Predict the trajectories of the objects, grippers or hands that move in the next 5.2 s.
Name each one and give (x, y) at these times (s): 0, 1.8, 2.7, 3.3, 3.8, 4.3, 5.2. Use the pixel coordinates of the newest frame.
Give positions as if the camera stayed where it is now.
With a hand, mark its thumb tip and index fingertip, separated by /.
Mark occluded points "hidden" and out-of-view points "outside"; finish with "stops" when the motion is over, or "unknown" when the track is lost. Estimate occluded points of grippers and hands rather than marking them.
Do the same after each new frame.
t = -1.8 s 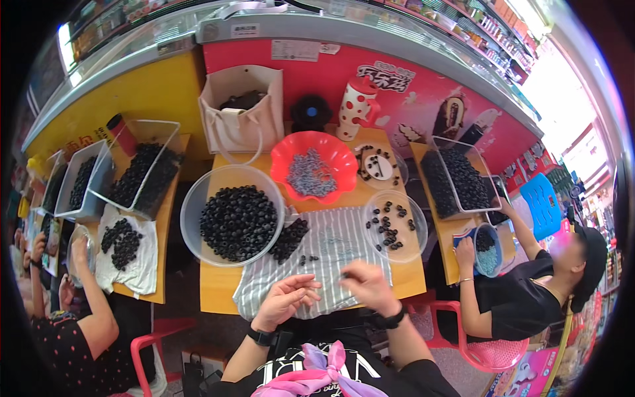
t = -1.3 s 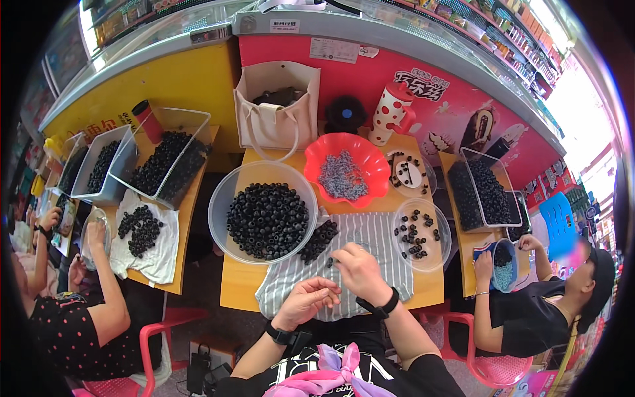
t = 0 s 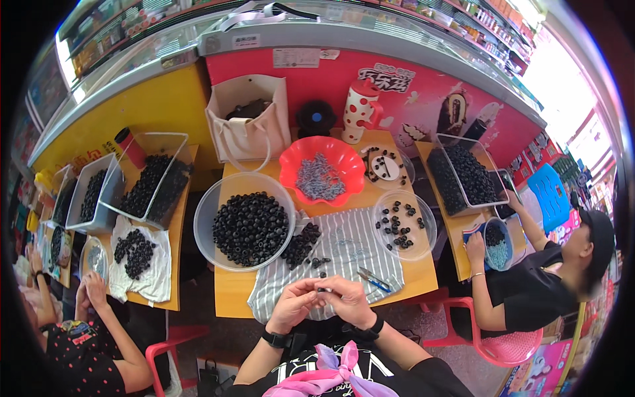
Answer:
small black plastic wheel: (320, 290) hidden (316, 295) (322, 300) (310, 297) (304, 292) (325, 289)
small black plastic wheel: hidden (323, 275) (323, 275) (323, 275) (323, 275) (325, 280) (328, 288)
left hand: (313, 292)/(322, 281) (313, 283)/(312, 280) (310, 292)/(314, 286) (318, 301)/(322, 295) (303, 296)/(307, 292) (299, 292)/(302, 286) (318, 289)/(323, 282)
right hand: (323, 294)/(319, 285) (348, 295)/(349, 288) (340, 282)/(340, 281) (328, 301)/(328, 298) (325, 297)/(322, 293) (319, 288)/(319, 286) (332, 292)/(332, 288)

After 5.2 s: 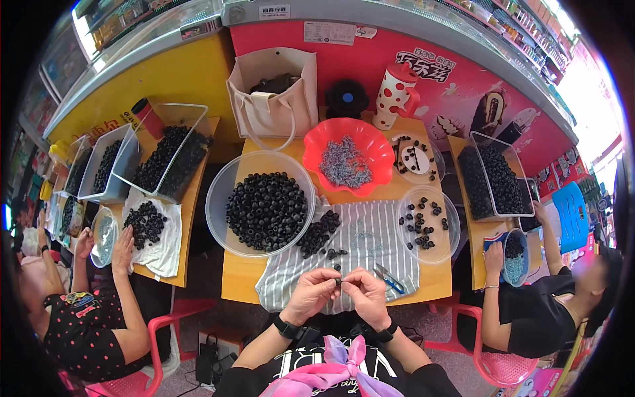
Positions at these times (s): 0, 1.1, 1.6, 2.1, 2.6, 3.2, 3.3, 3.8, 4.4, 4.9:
small black plastic wheel: (337, 282) (339, 291) (340, 295) hidden hidden hidden hidden hidden hidden hidden
small black plastic wheel: (340, 283) (341, 292) (342, 296) hidden hidden hidden hidden hidden hidden hidden
small black plastic wheel: (336, 267) (336, 267) (336, 267) (336, 267) (340, 274) (334, 282) (335, 282) (333, 281) (334, 284) (330, 279)
left hand: (330, 282)/(336, 275) (335, 288)/(342, 271) (338, 294)/(349, 277) (325, 279)/(333, 279) (325, 278)/(328, 276) (328, 285)/(333, 276) (329, 285)/(334, 276) (326, 283)/(334, 273) (327, 285)/(335, 279) (323, 280)/(331, 274)
right hand: (344, 286)/(344, 283) (342, 298)/(341, 284) (342, 303)/(340, 293) (411, 244)/(417, 240) (343, 280)/(343, 274) (364, 250)/(366, 246) (362, 249)/(365, 246) (345, 286)/(345, 286) (347, 276)/(351, 274) (351, 266)/(351, 261)

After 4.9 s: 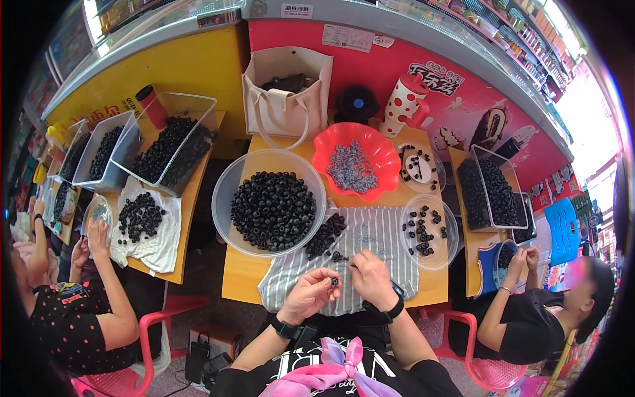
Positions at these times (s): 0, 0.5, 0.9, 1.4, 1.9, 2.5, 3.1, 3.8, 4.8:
small black plastic wheel: (334, 281) (336, 284) (339, 287) (338, 288) (339, 288) (341, 292) (341, 298) (424, 245) hidden
small black plastic wheel: (345, 259) (354, 283) (343, 291) (341, 289) (342, 290) (348, 292) (346, 298) (428, 249) hidden
small black plastic wheel: hidden hidden hidden hidden hidden hidden hidden (335, 258) (339, 288)
left hand: (327, 282)/(335, 276) (331, 286)/(337, 278) (331, 288)/(337, 280) (333, 289)/(339, 282) (331, 289)/(337, 282) (336, 290)/(342, 274) (336, 295)/(345, 278) (331, 286)/(341, 281) (332, 286)/(338, 279)
right hand: (353, 268)/(353, 264) (355, 285)/(355, 279) (346, 293)/(347, 290) (345, 294)/(346, 291) (346, 295)/(347, 293) (344, 299)/(341, 285) (343, 304)/(336, 293) (415, 248)/(418, 238) (343, 288)/(342, 281)

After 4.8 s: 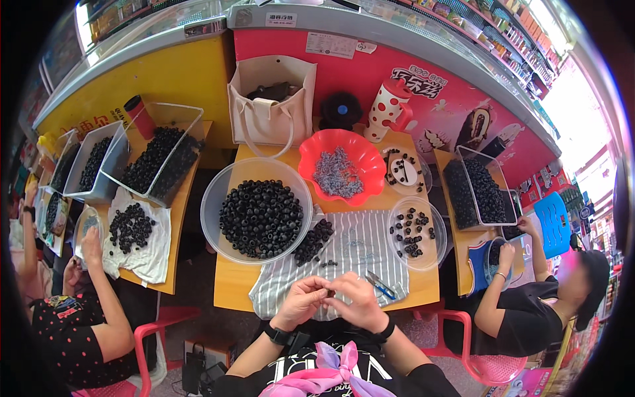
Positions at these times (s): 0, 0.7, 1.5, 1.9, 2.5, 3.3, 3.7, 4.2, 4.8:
small black plastic wheel: (330, 293) (329, 292) (331, 291) (343, 290) (344, 298) (343, 294) (340, 292) (335, 290) (329, 287)
left hand: (324, 292)/(329, 284) (325, 296)/(328, 288) (324, 294)/(329, 287) (343, 293)/(347, 287) (347, 287)/(347, 291) (344, 281)/(346, 291) (347, 277)/(351, 283) (341, 274)/(344, 279) (329, 293)/(334, 279)
right hand: (334, 293)/(333, 286) (344, 278)/(348, 274) (356, 280)/(357, 277) (350, 291)/(352, 287) (354, 290)/(357, 284) (356, 289)/(360, 284) (357, 286)/(360, 280) (357, 287)/(360, 284) (354, 292)/(355, 290)

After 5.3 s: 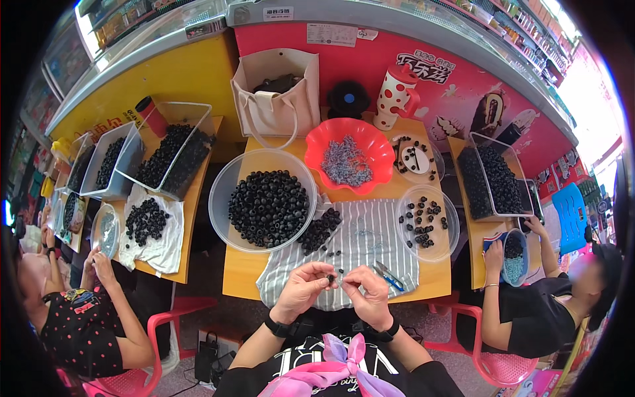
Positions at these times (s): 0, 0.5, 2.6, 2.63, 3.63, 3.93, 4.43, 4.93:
small black plastic wheel: (330, 279) (332, 292) (332, 293) (333, 292) (403, 247) (423, 233) hidden hidden
left hand: (325, 280)/(331, 267) (329, 293)/(335, 288) (328, 288)/(334, 273) (327, 289)/(334, 273) (324, 281)/(333, 268) (325, 281)/(336, 272) stops
right hand: (345, 284)/(346, 282) (339, 295)/(338, 291) (335, 297)/(329, 286) (334, 298)/(328, 287) (353, 290)/(350, 281) (427, 237)/(428, 225) (315, 255)/(315, 243) (348, 258)/(341, 253)

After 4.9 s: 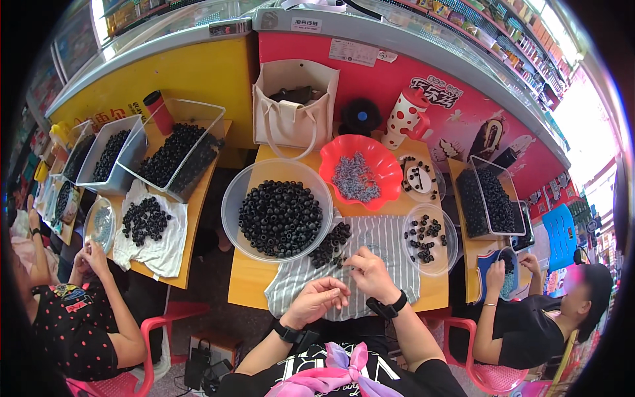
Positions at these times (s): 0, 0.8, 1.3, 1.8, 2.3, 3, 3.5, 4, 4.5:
small black plastic wheel: hidden hidden hidden hidden hidden (366, 288) (350, 299) hidden hidden
left hand: (335, 290)/(344, 288) (336, 284)/(343, 285) (335, 284)/(343, 284) (330, 284)/(337, 282) (329, 286)/(337, 284) (326, 284)/(333, 283) (329, 288)/(336, 285) (324, 290)/(329, 280) (326, 299)/(326, 290)
right hand: (355, 270)/(349, 265) (321, 263)/(316, 252) (324, 259)/(315, 250) (319, 256)/(316, 253) (326, 260)/(323, 252) (367, 291)/(366, 283) (351, 303)/(353, 300) (342, 302)/(347, 299) (343, 308)/(347, 298)

